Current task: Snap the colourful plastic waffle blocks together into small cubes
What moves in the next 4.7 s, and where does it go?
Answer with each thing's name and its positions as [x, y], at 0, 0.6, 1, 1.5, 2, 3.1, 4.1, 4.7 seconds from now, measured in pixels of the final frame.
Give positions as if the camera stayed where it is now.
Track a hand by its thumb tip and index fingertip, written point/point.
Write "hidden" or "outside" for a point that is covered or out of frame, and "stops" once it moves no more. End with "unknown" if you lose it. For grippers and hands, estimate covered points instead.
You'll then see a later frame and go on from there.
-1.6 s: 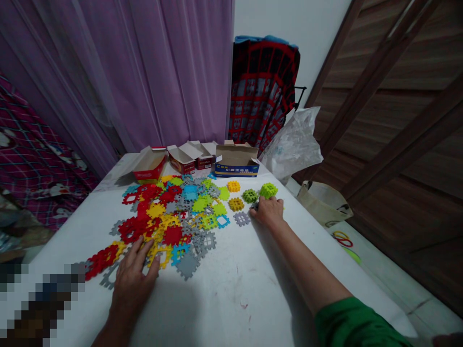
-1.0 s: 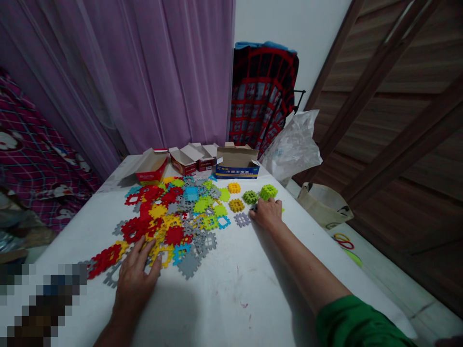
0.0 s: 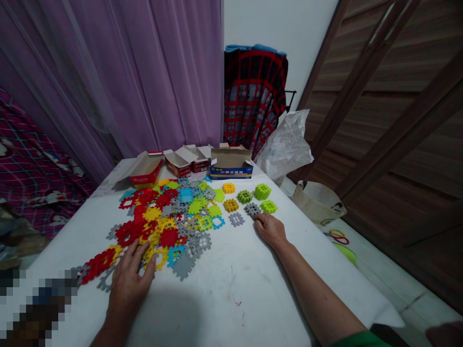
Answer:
grey waffle frame piece: [237, 220] [235, 219] [258, 224] [265, 225] stops
grey waffle frame piece: [204, 223] [204, 223] [204, 223] [204, 223] [204, 223] [221, 225] [231, 226] [265, 221]
left hand: [150, 259]/[147, 244] [150, 257]/[148, 243] [149, 255]/[147, 242] [152, 257]/[154, 244] [157, 247]/[158, 235] stops
right hand: [259, 221]/[253, 219] [235, 225]/[239, 219] [259, 230]/[265, 219] [268, 230]/[266, 226] [214, 200]/[214, 190] [221, 228]/[228, 212] [229, 232]/[238, 217] [265, 225]/[278, 213]

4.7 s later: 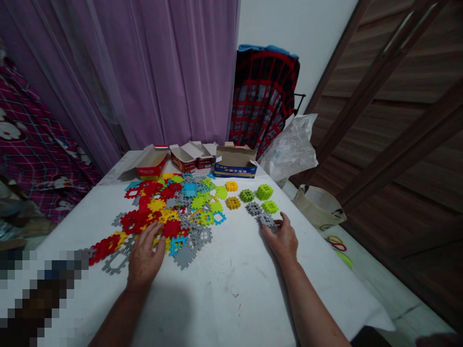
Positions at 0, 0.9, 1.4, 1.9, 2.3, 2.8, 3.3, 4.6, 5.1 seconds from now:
grey waffle frame piece: [201, 236] [201, 236] [201, 236] [201, 236] [201, 231] [204, 226] [199, 227] [205, 226] [205, 226]
solid grey waffle tile: [184, 255] [184, 255] [184, 255] [184, 255] [181, 230] [170, 225] hidden hidden hidden
left hand: [162, 236]/[162, 224] [162, 236]/[162, 225] [163, 236]/[163, 225] [187, 263]/[185, 240] [180, 235]/[188, 216] [165, 239]/[174, 225] [171, 236]/[175, 225] stops
right hand: [265, 224]/[279, 213] [265, 227]/[275, 216] [266, 228]/[275, 217] [260, 229]/[260, 221] [201, 238]/[203, 225] [214, 227]/[214, 221] [199, 236]/[203, 220] [211, 232]/[216, 217] [203, 233]/[208, 216]

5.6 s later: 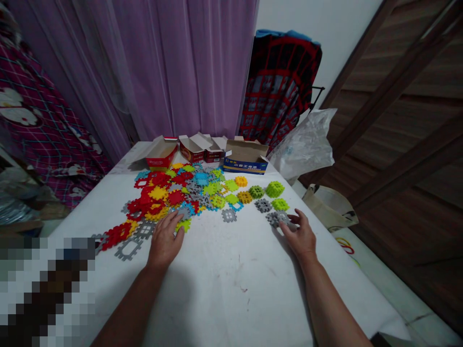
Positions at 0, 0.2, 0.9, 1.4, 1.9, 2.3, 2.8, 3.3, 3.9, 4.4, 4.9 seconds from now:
right hand: [280, 220]/[292, 208] [275, 221]/[287, 208] [274, 223]/[284, 209] [274, 224]/[283, 210] [272, 225]/[282, 211] [266, 221]/[268, 213] [230, 220]/[228, 216] [249, 216]/[246, 213] [239, 226]/[238, 213] [227, 224]/[237, 209] [238, 222]/[244, 210]

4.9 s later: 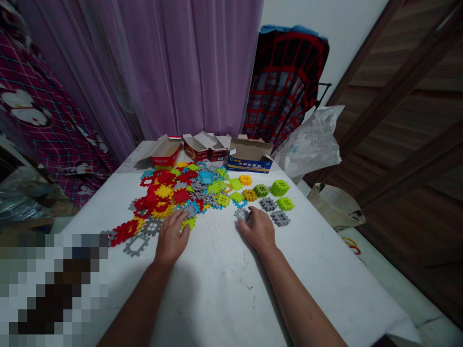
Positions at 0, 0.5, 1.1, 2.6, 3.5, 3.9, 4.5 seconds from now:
grey waffle frame piece: [242, 214] [242, 214] [285, 215] [280, 215] stops
right hand: [243, 220]/[248, 208] [242, 222]/[246, 209] [286, 220]/[302, 210] [280, 222]/[291, 212] [210, 203]/[207, 197] [201, 205]/[200, 202] [210, 186]/[207, 179]

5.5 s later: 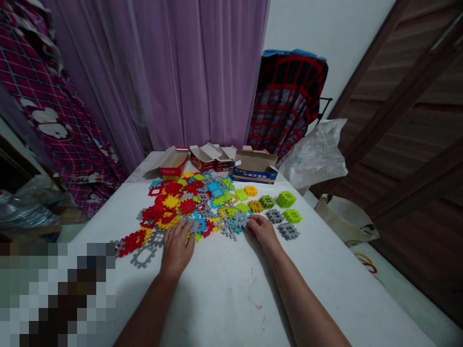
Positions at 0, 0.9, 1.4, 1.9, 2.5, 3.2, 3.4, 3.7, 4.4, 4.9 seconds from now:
grey waffle frame piece: [242, 221] [248, 228] [250, 227] [293, 226] [288, 228] stops
blue toothed waffle piece: [237, 223] [236, 227] [236, 227] [236, 227] [236, 227] [236, 227] [236, 227] [236, 227] [222, 230] [219, 219]
right hand: [245, 221]/[248, 219] [245, 232]/[254, 228] [252, 235]/[252, 225] [292, 231]/[306, 227] [290, 234]/[302, 226] [290, 235]/[301, 227] [290, 235]/[300, 227] [292, 234]/[296, 227] [216, 236]/[213, 223] [218, 214]/[213, 213]

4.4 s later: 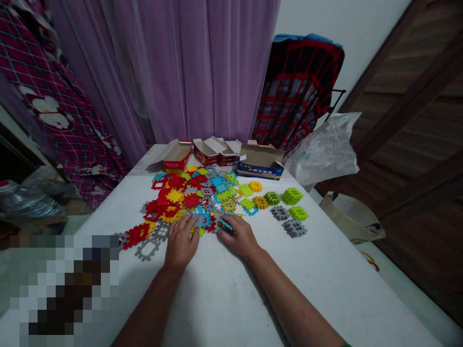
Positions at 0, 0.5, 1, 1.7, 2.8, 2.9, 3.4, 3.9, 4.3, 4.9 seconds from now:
solid grey waffle tile: [198, 222] [196, 222] [187, 222] [221, 218] [259, 220] stops
solid blue waffle tile: [220, 184] [220, 184] [220, 184] [220, 184] [220, 184] [220, 184] [218, 187] [210, 209] [227, 215] [222, 214]
blue toothed waffle piece: [226, 225] [223, 213] hidden hidden hidden hidden hidden hidden hidden hidden
blue toothed waffle piece: hidden hidden [199, 218] [199, 218] [199, 218] [199, 218] [199, 218] [199, 218] [191, 219] [189, 211]
left hand: [195, 228]/[198, 218] [194, 228]/[195, 218] [189, 219]/[190, 215] [193, 221]/[196, 218] [188, 219]/[191, 215] [188, 220]/[192, 215] [185, 223]/[191, 218] [189, 227]/[189, 219] [187, 222]/[185, 218] [182, 225]/[183, 213]
right hand: [220, 230]/[217, 218] [222, 208]/[217, 207] [216, 220]/[213, 208] [220, 228]/[221, 210] [236, 198]/[234, 192] [224, 188]/[225, 177] [219, 195]/[216, 195] [215, 203]/[213, 208] [223, 201]/[219, 203] [226, 219]/[220, 212]

